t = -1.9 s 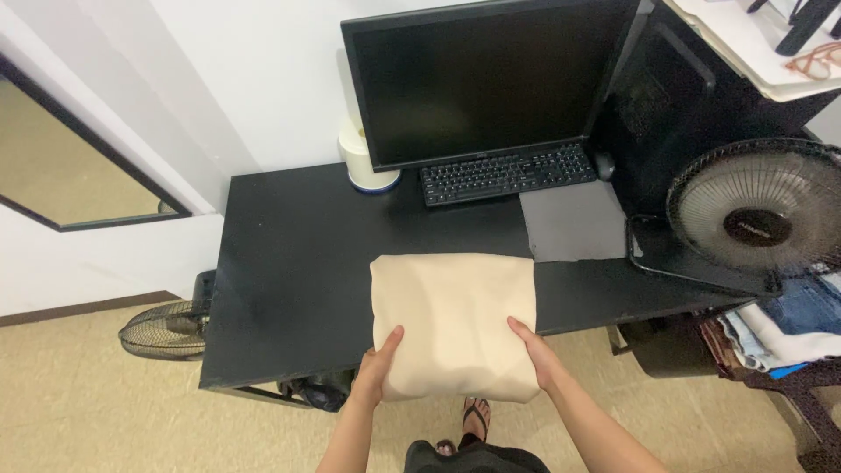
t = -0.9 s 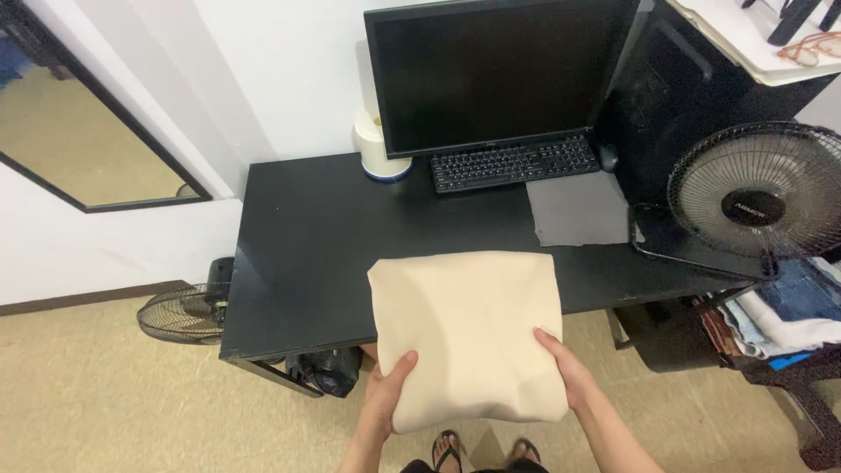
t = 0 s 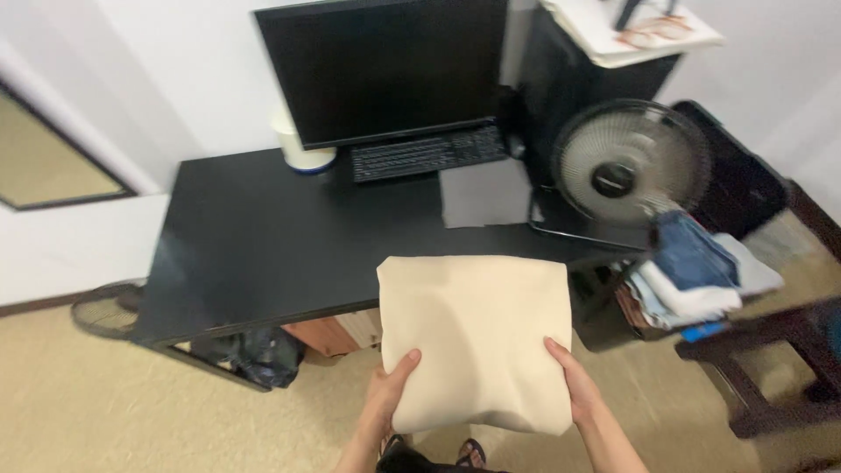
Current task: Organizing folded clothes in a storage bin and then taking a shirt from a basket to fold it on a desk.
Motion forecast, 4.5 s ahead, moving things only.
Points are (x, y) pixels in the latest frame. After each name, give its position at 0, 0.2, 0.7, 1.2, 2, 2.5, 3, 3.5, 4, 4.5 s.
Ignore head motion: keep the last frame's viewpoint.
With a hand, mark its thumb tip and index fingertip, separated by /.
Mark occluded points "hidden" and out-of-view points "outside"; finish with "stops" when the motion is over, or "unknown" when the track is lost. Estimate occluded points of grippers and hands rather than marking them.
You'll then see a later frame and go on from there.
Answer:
folded cream garment: (477, 343) (525, 364) (597, 405) (633, 391) (761, 385) outside outside outside outside outside
left hand: (415, 351)/(415, 360) (458, 361)/(448, 368) (511, 345)/(499, 355) (578, 327)/(559, 334) (679, 301)/(644, 320) (747, 307)/(717, 325) (761, 262)/(728, 270) (708, 227)/(705, 260) (799, 249)/(776, 256) (776, 243)/(743, 248)
right hand: (548, 340)/(528, 339) (590, 376)/(569, 369) (645, 443)/(625, 422) (677, 455)/(644, 440) (778, 452)/(745, 438) outside/(832, 467) outside outside outside outside

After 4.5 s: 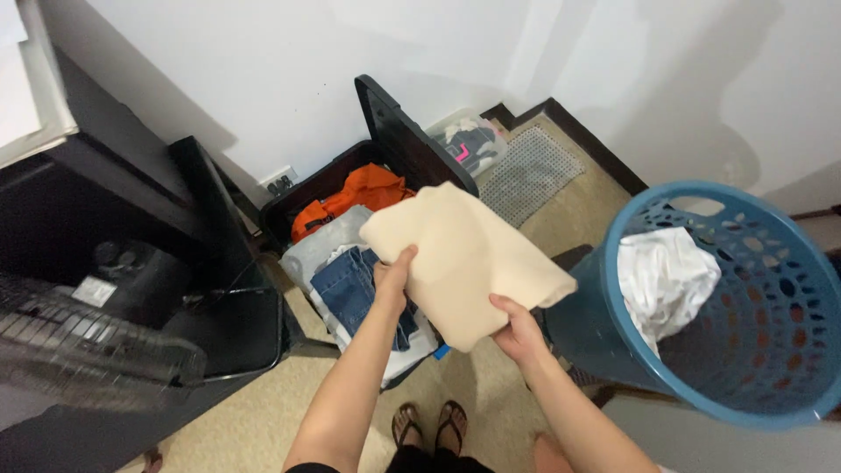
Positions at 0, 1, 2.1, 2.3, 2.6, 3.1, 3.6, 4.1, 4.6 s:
folded cream garment: (463, 260) (454, 248) (403, 266) stops
folded blue denim shorts: (355, 292) (355, 292) (355, 292) (355, 292) (355, 292) (367, 307) (385, 287) (452, 252) (463, 251)
left hand: (414, 247)/(404, 250) (449, 267)/(437, 244) (363, 343)/(356, 334) (367, 341)/(359, 336) (372, 336)/(360, 337) (367, 326)/(349, 343) (389, 299)/(384, 299) (411, 295)/(405, 296) (377, 345)/(363, 355)
right hand: (491, 294)/(492, 284) (473, 306)/(471, 309) (416, 306)/(432, 300) (405, 311)/(425, 296) (399, 300)/(424, 282) (382, 324)/(389, 308) (409, 284)/(415, 274) (464, 264)/(473, 247) (466, 271)/(498, 235)

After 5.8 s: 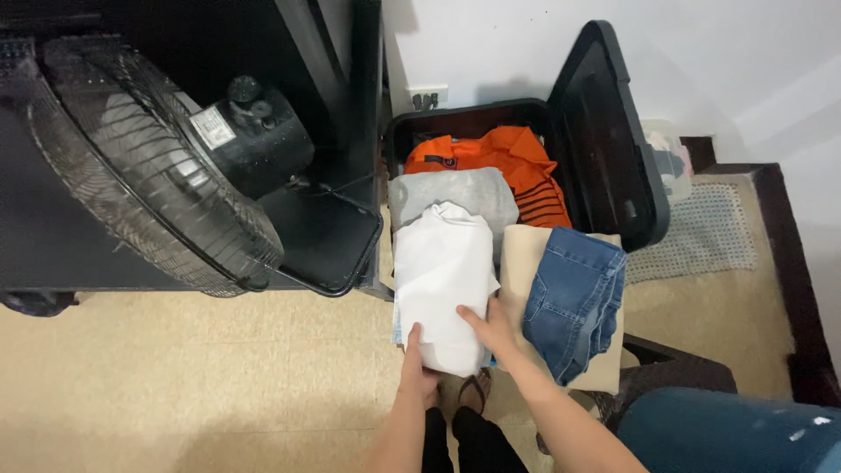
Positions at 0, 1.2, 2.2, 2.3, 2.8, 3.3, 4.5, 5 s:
folded white and pale blue clothes: (444, 286) (460, 252) (581, 96) (577, 97) (562, 97) (549, 152) (552, 157) (557, 163)
left hand: (418, 326)/(426, 335) (426, 304)/(451, 299) (539, 144)/(513, 160) (540, 144)/(509, 154) (537, 153)/(521, 150) (528, 200)/(501, 185) (543, 190)/(537, 181) (586, 234)/(560, 227)
right hand: (458, 308)/(483, 295) (481, 265)/(500, 243) (605, 110)/(601, 109) (597, 112)/(606, 103) (580, 122)/(608, 83) (569, 170)/(586, 146) (560, 190)/(548, 179) (612, 212)/(617, 201)

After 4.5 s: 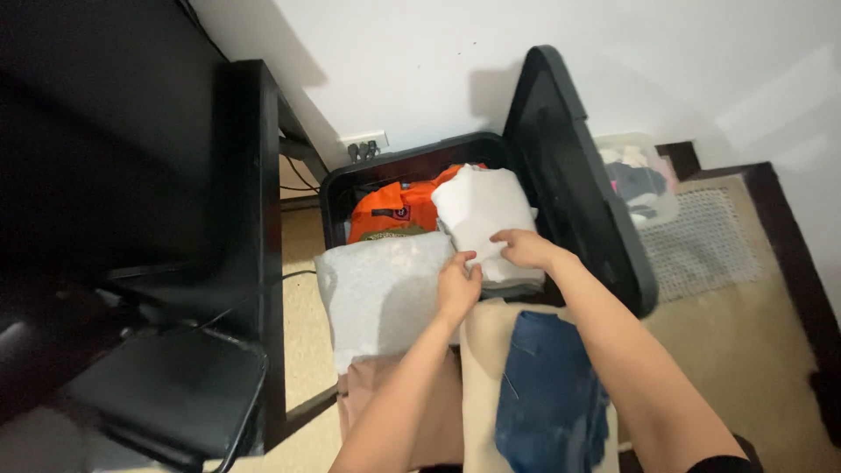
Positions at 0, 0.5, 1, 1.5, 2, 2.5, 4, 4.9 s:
folded cream garment: (482, 381) (482, 381) (482, 381) (482, 381) (493, 416) (496, 427) (540, 243) (502, 219)
folded blue denim shorts: (549, 392) (549, 392) (558, 405) (536, 378) (539, 386) (538, 396) (448, 249) (432, 176)
left hand: (479, 267)/(473, 254) (527, 327)/(502, 312) (544, 367)/(525, 344) (503, 366)/(443, 339) (505, 374)/(459, 356) (502, 375)/(492, 364) (394, 243)/(395, 245) (390, 178)/(413, 185)
right hand: (506, 252)/(492, 239) (554, 298)/(559, 280) (570, 369)/(610, 341) (600, 357)/(597, 361) (591, 350)/(606, 360) (590, 361)/(588, 379) (567, 256)/(554, 221) (504, 185)/(514, 135)

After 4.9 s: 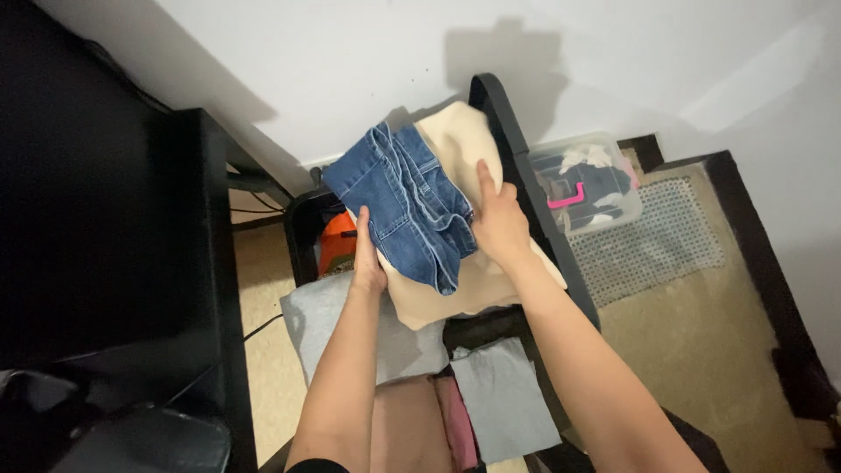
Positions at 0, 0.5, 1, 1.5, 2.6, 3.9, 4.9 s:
folded cream garment: (476, 250) (465, 274) (448, 220) stops
folded blue denim shorts: (405, 204) (434, 211) (428, 204) (366, 182) (330, 217) (338, 221) (338, 221)
left hand: (363, 207)/(389, 208) (406, 213)/(385, 225) (429, 220)/(391, 212) (350, 186)/(325, 180) (340, 227)/(344, 231) (356, 225)/(360, 222) (352, 377)/(351, 370)
right hand: (478, 210)/(484, 160) (501, 215)/(507, 204) (456, 239)/(495, 213) (444, 257)/(475, 226) (437, 266)/(472, 228) (430, 244)/(450, 214) (425, 378)/(437, 350)

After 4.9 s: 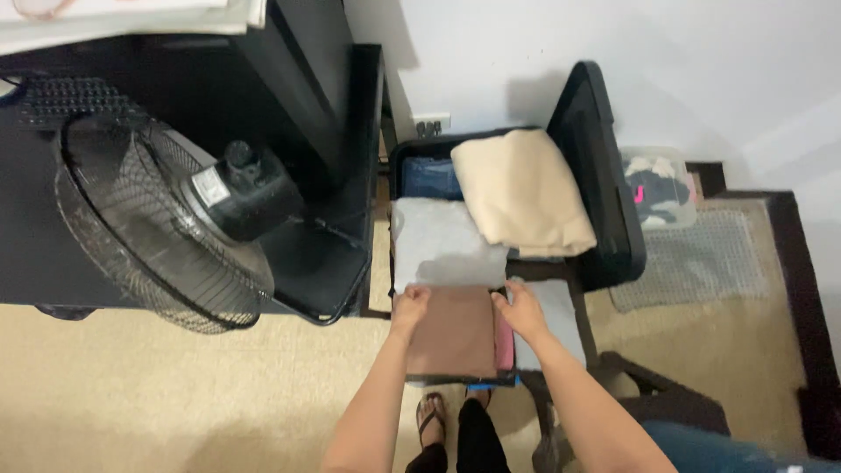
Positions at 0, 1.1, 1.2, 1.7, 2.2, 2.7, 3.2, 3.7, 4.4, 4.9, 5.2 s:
folded tan-brown garment: (451, 331) (447, 314) (445, 317) (440, 321) (473, 318) (503, 291) (508, 218) (470, 140) (433, 137) (445, 139) (451, 145)
left hand: (426, 290)/(423, 288) (421, 333)/(396, 329) (418, 334)/(392, 331) (400, 333)/(411, 339) (418, 336)/(429, 329) (453, 313)/(448, 299) (472, 227)/(453, 218) (442, 153)/(417, 146) (421, 156)/(403, 145) (418, 167)/(399, 153) (438, 175)/(432, 156)
right hand: (494, 295)/(506, 281) (474, 326)/(491, 319) (472, 329)/(485, 322) (460, 329)/(465, 313) (511, 332)/(514, 307) (545, 306)/(536, 292) (546, 225)/(541, 219) (503, 156)/(511, 149) (462, 162)/(451, 147) (467, 170)/(474, 146) (469, 177)/(472, 154)

